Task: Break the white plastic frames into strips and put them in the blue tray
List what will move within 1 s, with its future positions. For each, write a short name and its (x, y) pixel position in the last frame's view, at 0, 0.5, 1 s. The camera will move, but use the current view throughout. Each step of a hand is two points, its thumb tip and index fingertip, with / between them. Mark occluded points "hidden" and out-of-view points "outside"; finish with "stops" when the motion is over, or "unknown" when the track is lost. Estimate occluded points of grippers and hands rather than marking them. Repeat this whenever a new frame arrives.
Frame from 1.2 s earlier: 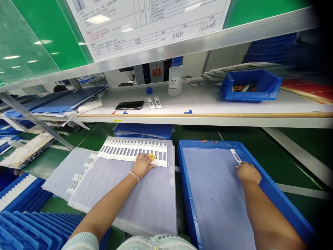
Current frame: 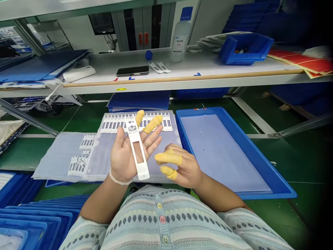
white plastic frame strip: (137, 149) (116, 148) (110, 139)
left hand: (121, 125)/(142, 112) (96, 134)/(111, 127) (104, 153)/(102, 144)
right hand: (163, 169)/(155, 159) (110, 171)/(112, 156) (114, 142)/(115, 142)

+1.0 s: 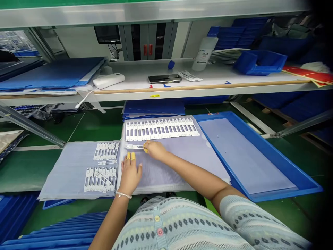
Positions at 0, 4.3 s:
shallow blue tray with liner sheet: (245, 153) outside
left hand: (141, 163)/(134, 152) outside
right hand: (145, 149)/(145, 149) outside/(173, 249)

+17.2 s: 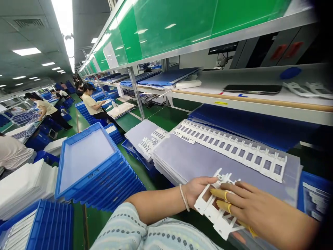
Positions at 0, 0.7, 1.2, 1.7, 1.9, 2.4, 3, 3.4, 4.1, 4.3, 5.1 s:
bunch of four white plastic frame strips: (220, 205) (157, 134) (159, 132) (162, 132) (161, 131) (160, 131) (158, 130) (158, 128) (158, 140) (155, 142) (152, 142)
left hand: (214, 176)/(223, 191) (155, 129)/(165, 124) (157, 128)/(169, 126) (159, 128)/(169, 124) (157, 126)/(168, 123) (154, 124)/(166, 121) (152, 124)/(163, 120) (153, 125)/(154, 130) (154, 135)/(159, 133) (150, 137)/(153, 136) (148, 139)/(147, 138)
right hand: (224, 216)/(215, 200) (162, 148)/(167, 138) (155, 146)/(160, 139) (159, 144)/(165, 138) (161, 143)/(168, 139) (161, 144)/(167, 139) (157, 146)/(161, 140) (158, 145)/(163, 138) (160, 153)/(164, 149) (161, 153)/(165, 148) (158, 154)/(162, 151)

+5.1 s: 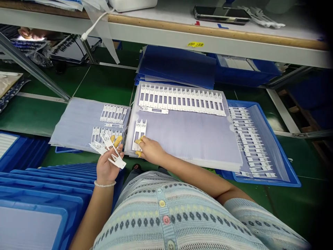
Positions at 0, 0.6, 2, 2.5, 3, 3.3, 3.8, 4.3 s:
bunch of four white plastic frame strips: (121, 145) (118, 148) (150, 133) (150, 128) (148, 134) (148, 135) (145, 134) (145, 134)
left hand: (114, 148)/(111, 146) (109, 142)/(116, 136) (163, 138)/(163, 125) (141, 136)/(134, 124) (142, 149)/(140, 137) (140, 151)/(141, 141) (140, 150)/(141, 141) (144, 151)/(144, 141)
right hand: (138, 152)/(137, 144) (137, 155)/(135, 140) (163, 151)/(160, 144) (160, 131)/(160, 129) (159, 142)/(158, 138) (164, 150)/(158, 141) (152, 151)/(150, 143) (154, 153)/(151, 147)

